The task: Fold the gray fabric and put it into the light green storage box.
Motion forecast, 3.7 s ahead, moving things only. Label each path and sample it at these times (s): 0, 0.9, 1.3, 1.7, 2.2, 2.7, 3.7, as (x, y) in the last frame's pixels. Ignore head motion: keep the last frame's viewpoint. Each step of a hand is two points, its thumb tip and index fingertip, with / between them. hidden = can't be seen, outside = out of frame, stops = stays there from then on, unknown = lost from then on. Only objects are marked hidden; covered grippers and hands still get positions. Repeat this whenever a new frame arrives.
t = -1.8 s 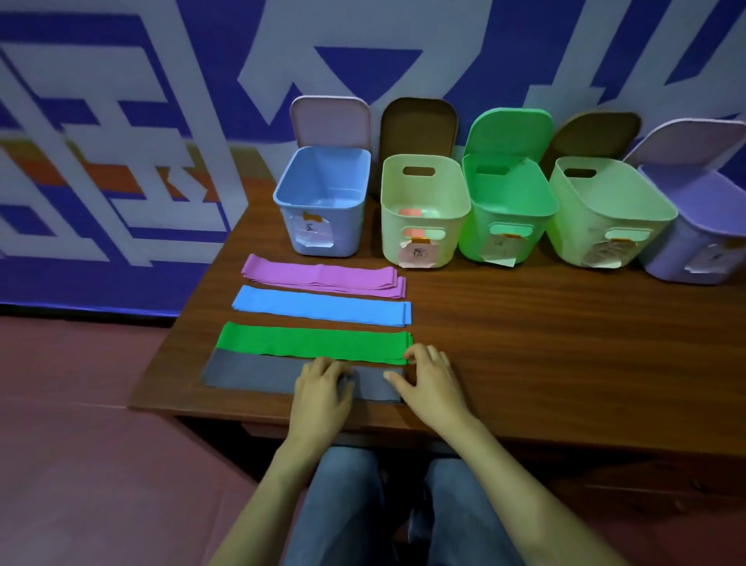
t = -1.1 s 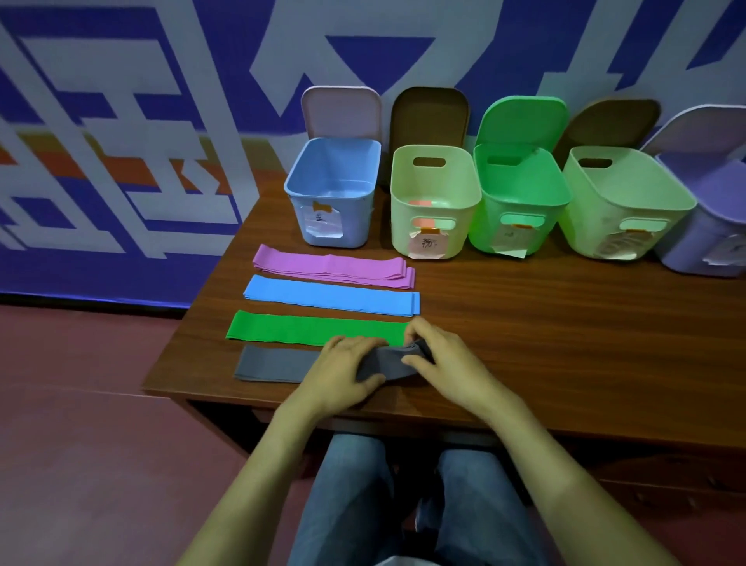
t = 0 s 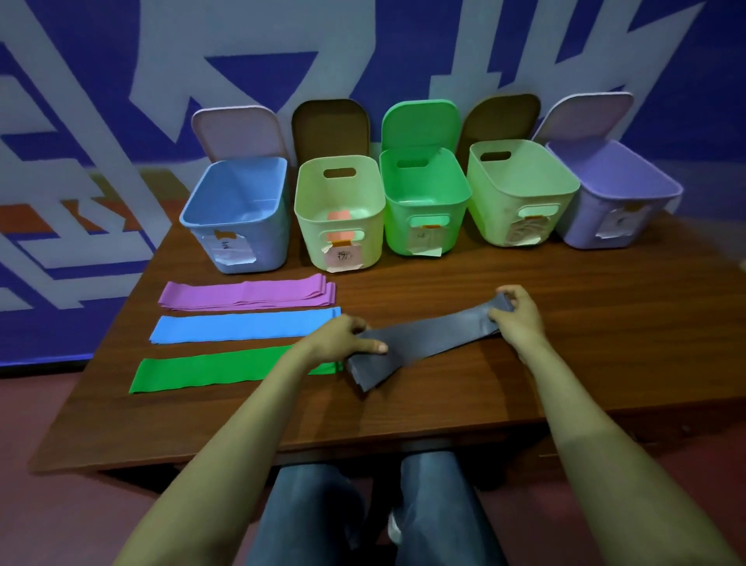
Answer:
gray fabric strips: (429, 336) (448, 320) (443, 321) (450, 320) (473, 314) (496, 310) (519, 295)
left hand: (387, 349)/(363, 347) (400, 337)/(400, 304) (377, 325)/(356, 309) (380, 322)/(359, 323) (446, 279)/(425, 272) (538, 306)/(513, 299) (516, 292)/(502, 277)
right hand: (492, 309)/(496, 290) (518, 309)/(519, 297) (519, 313)/(518, 299) (519, 308)/(545, 309) (519, 309)/(539, 300) (533, 313)/(529, 303) (540, 294)/(534, 259)

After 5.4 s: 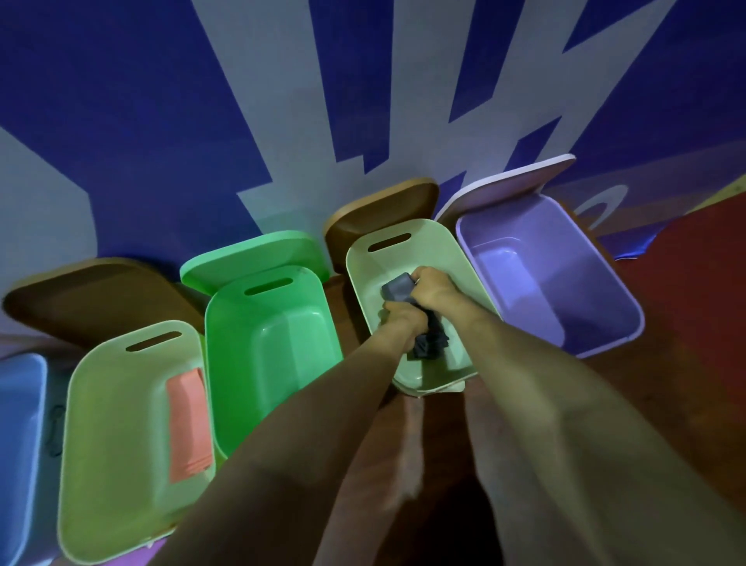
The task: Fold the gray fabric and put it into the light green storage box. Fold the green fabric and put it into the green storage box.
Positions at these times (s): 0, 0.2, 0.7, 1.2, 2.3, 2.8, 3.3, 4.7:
left hand: (410, 317)/(396, 310) (424, 324)/(396, 305) (419, 360)/(414, 347) (382, 383)/(381, 360) outside outside outside outside
right hand: (413, 292)/(413, 283) (417, 284)/(415, 275) (422, 301)/(424, 289) (434, 339)/(425, 312) outside outside outside outside

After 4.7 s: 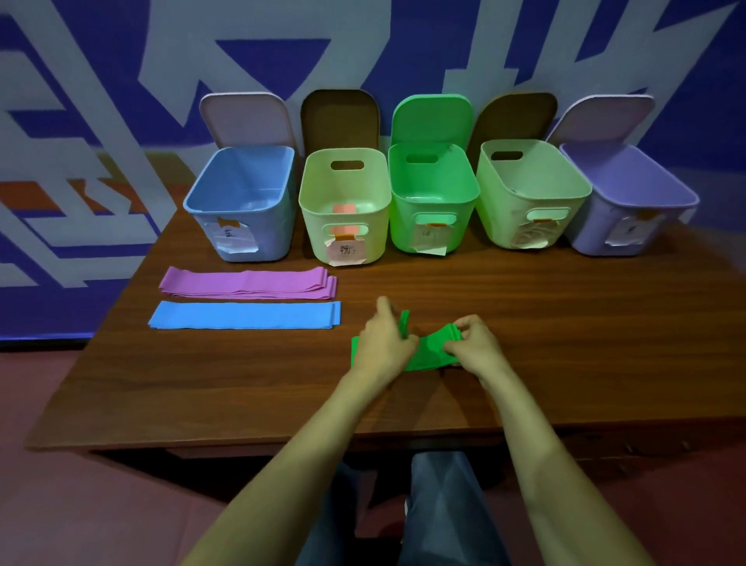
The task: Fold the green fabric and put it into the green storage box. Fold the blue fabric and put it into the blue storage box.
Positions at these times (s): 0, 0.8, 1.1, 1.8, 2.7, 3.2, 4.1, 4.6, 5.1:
green fabric strips: (414, 352) (418, 351) (421, 353) (442, 331) (432, 177) (424, 205) stops
left hand: (413, 334)/(396, 310) (447, 361)/(448, 349) (377, 344)/(354, 338) (439, 288)/(433, 271) (442, 194)/(442, 180) (430, 212)/(427, 219) (435, 194)/(434, 189) (366, 305)/(367, 294) (294, 335)/(287, 318)
right hand: (447, 344)/(452, 326) (464, 329)/(468, 326) (465, 348)/(460, 329) (456, 293)/(448, 275) (441, 167)/(432, 163) (430, 194)/(423, 193) (448, 171)/(441, 156) (426, 278)/(419, 261) (334, 302)/(362, 300)

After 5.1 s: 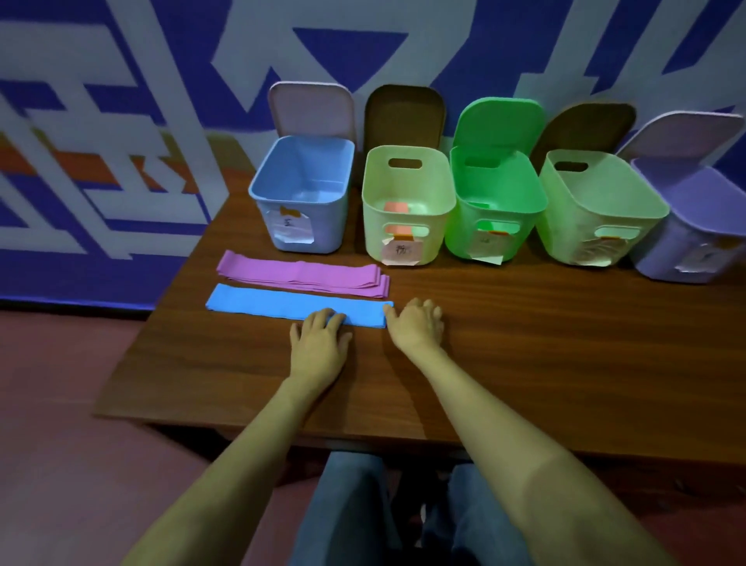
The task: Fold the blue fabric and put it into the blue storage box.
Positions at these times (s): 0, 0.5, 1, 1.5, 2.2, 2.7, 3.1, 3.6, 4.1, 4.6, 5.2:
blue fabric strips: (300, 306) (298, 306) (406, 337) (424, 338) (422, 338) (426, 340) (421, 340) (430, 338) (427, 339) (470, 343) (478, 342)
left hand: (347, 331)/(340, 313) (342, 328)/(339, 312) (328, 333)/(308, 321) (339, 324)/(324, 320) (338, 324)/(336, 318) (346, 328)/(335, 314) (342, 323)/(338, 315) (346, 327)/(342, 312) (353, 329)/(339, 324) (456, 317)/(438, 297) (520, 342)/(500, 332)
right hand: (390, 302)/(415, 302) (376, 314)/(389, 298) (485, 349)/(496, 329) (499, 354)/(522, 336) (502, 352)/(507, 348) (511, 351)/(517, 339) (506, 350)/(513, 334) (509, 346)/(525, 330) (496, 358)/(487, 348) (517, 361)/(511, 356) (530, 361)/(524, 353)

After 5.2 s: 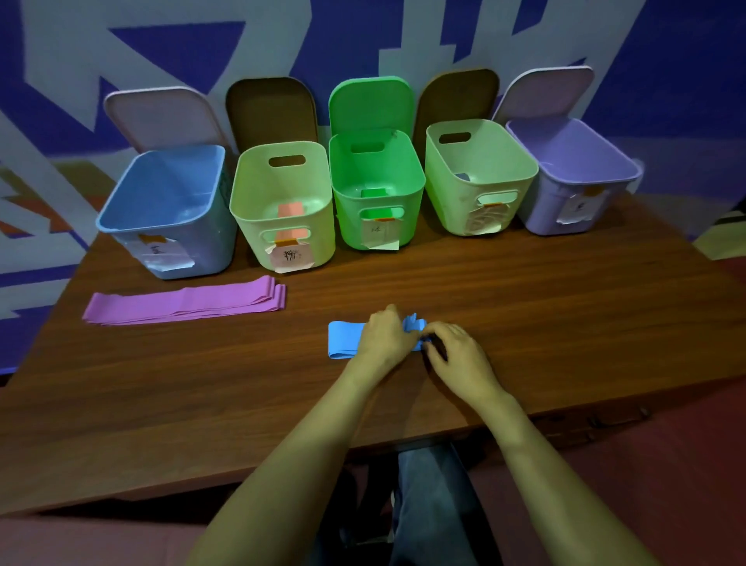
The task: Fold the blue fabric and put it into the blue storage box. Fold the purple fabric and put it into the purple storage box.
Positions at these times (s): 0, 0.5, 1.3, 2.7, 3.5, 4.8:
blue fabric strips: (375, 337) (380, 336) (387, 321) (200, 220) (200, 213) (200, 213)
left hand: (416, 328)/(398, 321) (336, 334)/(317, 317) (369, 286)/(359, 257) (188, 220)/(194, 221) (171, 206)/(171, 203) (231, 311)/(238, 300)
right hand: (429, 345)/(422, 337) (441, 345)/(422, 339) (392, 292)/(383, 266) (191, 185)/(189, 187) (194, 175)/(187, 172) (267, 289)/(265, 281)

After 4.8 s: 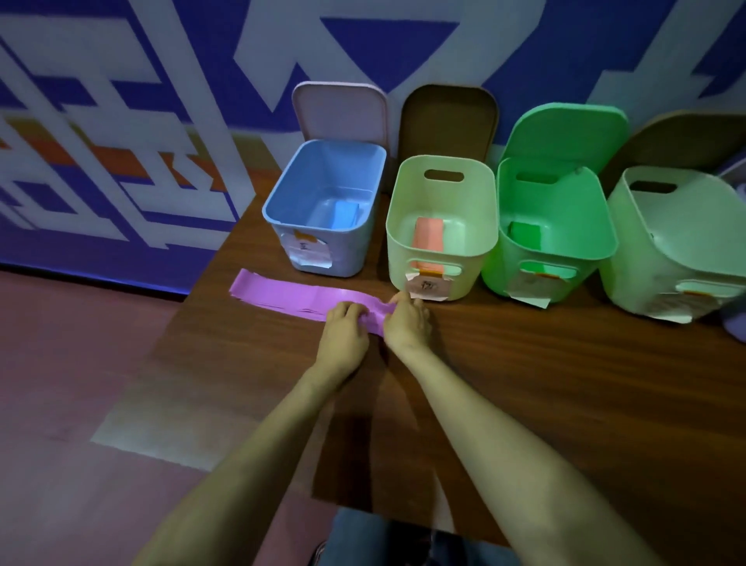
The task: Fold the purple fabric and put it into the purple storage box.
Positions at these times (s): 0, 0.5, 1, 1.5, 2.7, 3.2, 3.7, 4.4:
purple fabric strips: (315, 302) (429, 374) (486, 390) (490, 395) (492, 395) (496, 399) (489, 395) (438, 381)
left hand: (355, 326)/(362, 314) (405, 373)/(415, 362) (403, 363)/(387, 348) (403, 369)/(401, 361) (415, 362)/(377, 345) (409, 362)/(393, 357) (407, 358)/(383, 360) (364, 344)/(346, 328)
right hand: (394, 313)/(393, 303) (505, 398)/(507, 384) (599, 408)/(587, 389) (594, 421)/(599, 392) (608, 433)/(615, 401) (608, 434)/(611, 403) (601, 438)/(603, 412) (435, 406)/(427, 389)

